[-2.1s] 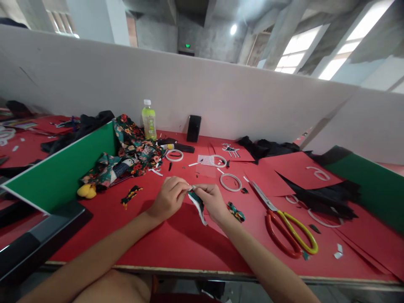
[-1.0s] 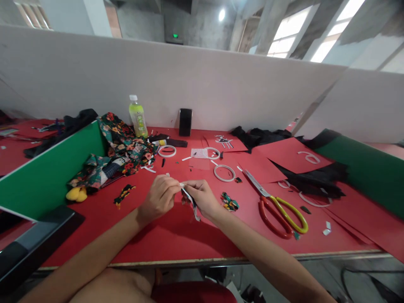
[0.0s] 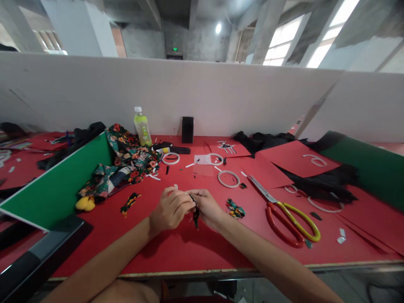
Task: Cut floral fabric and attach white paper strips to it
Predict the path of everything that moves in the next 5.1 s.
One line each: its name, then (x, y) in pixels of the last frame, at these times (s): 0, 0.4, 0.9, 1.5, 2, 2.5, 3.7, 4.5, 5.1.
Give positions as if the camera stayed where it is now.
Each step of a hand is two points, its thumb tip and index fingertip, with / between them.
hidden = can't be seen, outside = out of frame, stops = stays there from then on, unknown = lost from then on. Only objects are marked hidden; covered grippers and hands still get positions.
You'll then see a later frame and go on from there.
small green floral fabric piece edged with white strips: (196, 212) (190, 195) (192, 203) (189, 199) (193, 198) (194, 208) (191, 199) (190, 193) (186, 190)
left hand: (186, 205)/(194, 207) (180, 182)/(179, 181) (182, 181)/(178, 180) (183, 184)/(181, 170) (184, 187)/(185, 187) (186, 190)/(186, 192) (188, 184)/(188, 191) (192, 187)/(179, 167) (187, 183)/(178, 168)
right hand: (183, 193)/(184, 199) (192, 179)/(186, 184) (187, 188)/(184, 190) (186, 189)/(185, 192) (190, 187)/(191, 198) (192, 190)/(199, 197) (190, 180)/(193, 190) (195, 176)/(198, 184) (195, 178)/(194, 184)

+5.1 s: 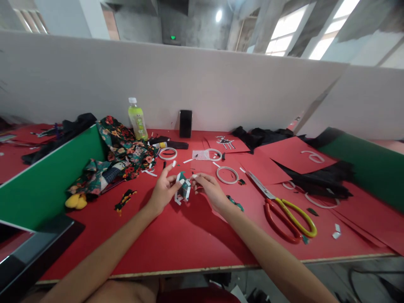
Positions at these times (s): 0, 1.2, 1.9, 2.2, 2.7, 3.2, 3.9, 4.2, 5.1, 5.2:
small green floral fabric piece edged with white strips: (184, 188) (190, 180) (188, 180) (188, 180) (190, 184) (191, 189) (192, 193) (192, 190) (186, 194) (188, 193)
left hand: (185, 180)/(176, 164) (184, 182)/(176, 165) (178, 187)/(181, 186) (177, 187)/(178, 186) (178, 179)/(174, 167) (182, 183)/(178, 169) stops
right hand: (194, 176)/(192, 182) (195, 181)/(188, 180) (198, 184)/(195, 185) (198, 184)/(195, 186) (191, 177)/(190, 183) (190, 182)/(188, 185) (189, 185)/(188, 189) (190, 183)/(192, 190) (192, 181)/(191, 193) (190, 181)/(190, 193)

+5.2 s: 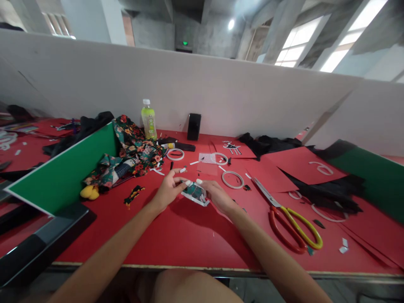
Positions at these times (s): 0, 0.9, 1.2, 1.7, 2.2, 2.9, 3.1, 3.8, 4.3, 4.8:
left hand: (192, 182)/(184, 171) (189, 178)/(191, 180) (189, 178)/(190, 186) (189, 187)/(194, 185) (188, 185)/(191, 175) (185, 180)/(184, 173) (187, 182)/(185, 175) (187, 180)/(185, 175) (186, 181)/(187, 175) (187, 183)/(191, 175)
right hand: (198, 182)/(197, 193) (200, 179)/(197, 184) (197, 182)/(194, 174) (198, 184)/(194, 187) (197, 185)/(194, 191) (194, 191)/(195, 182) (196, 189)/(199, 190) (195, 184)/(203, 188) (195, 187)/(202, 189) (195, 183)/(201, 186)

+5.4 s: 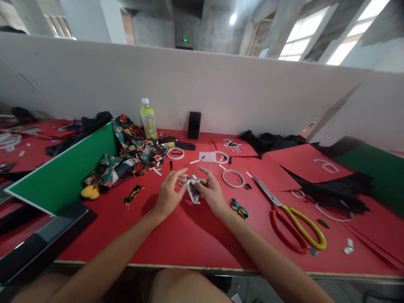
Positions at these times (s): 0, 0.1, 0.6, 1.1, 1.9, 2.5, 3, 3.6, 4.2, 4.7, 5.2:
thin white tape roll: (234, 178) (234, 178) (234, 178) (234, 178) (234, 178) (223, 175) (214, 176) (210, 179) (211, 179) (213, 176) (221, 173)
left hand: (185, 181)/(187, 170) (185, 181)/(187, 170) (183, 180)/(186, 170) (188, 183)/(184, 169) (178, 180)/(179, 170) (171, 178)/(169, 166) (164, 169)/(161, 160) (160, 170)/(160, 159) (169, 180)/(165, 180) (259, 259)/(257, 263) (243, 261)/(246, 260)
right hand: (193, 182)/(198, 168) (193, 182)/(198, 167) (193, 183)/(197, 165) (193, 183)/(197, 166) (213, 175)/(214, 166) (223, 175)/(220, 172) (209, 176)/(208, 175) (208, 180)/(205, 178) (208, 179)/(203, 178) (207, 177)/(204, 177) (213, 172)/(209, 169)

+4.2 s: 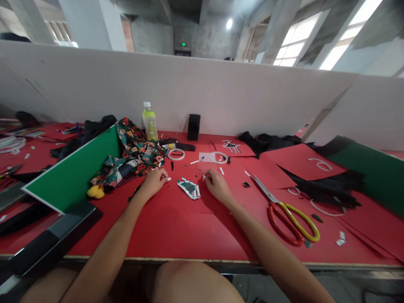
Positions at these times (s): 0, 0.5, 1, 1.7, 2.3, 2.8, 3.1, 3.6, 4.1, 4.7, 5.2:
thin white tape roll: (211, 178) (214, 175) (222, 172) (209, 172) (209, 166) (213, 165) (211, 167) (208, 169) stops
left hand: (171, 180)/(168, 180) (256, 247)/(254, 252) (242, 252)/(245, 252) (209, 177)/(208, 168) (205, 175)/(207, 174) (201, 171)/(200, 172) (199, 171)/(198, 173) (198, 171)/(197, 174) (198, 169)/(197, 177) (201, 172)/(202, 176) (204, 173)/(203, 178)
right hand: (208, 179)/(204, 178) (208, 177)/(205, 177) (213, 172)/(210, 169) (206, 176)/(210, 156) (207, 179)/(217, 155) (204, 177)/(207, 160) (204, 178)/(206, 160) (202, 182)/(203, 162) (203, 180)/(198, 170) stops

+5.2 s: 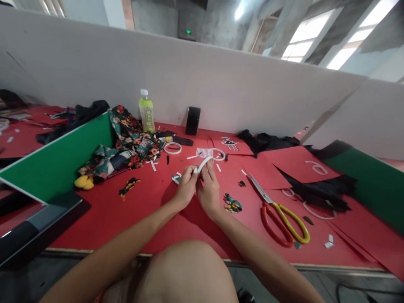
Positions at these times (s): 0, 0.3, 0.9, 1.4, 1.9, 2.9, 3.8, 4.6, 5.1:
thin white tape roll: (205, 166) (205, 165) (207, 166) (203, 164) (204, 165) (200, 169) (201, 164) (199, 167) (196, 168)
right hand: (200, 179)/(197, 163) (202, 178)/(199, 161) (201, 179)/(195, 168) (196, 177)/(191, 179) (196, 176)/(192, 179) (195, 178)/(193, 184) (195, 176)/(192, 182) (199, 170)/(194, 176) (200, 172)/(192, 171)

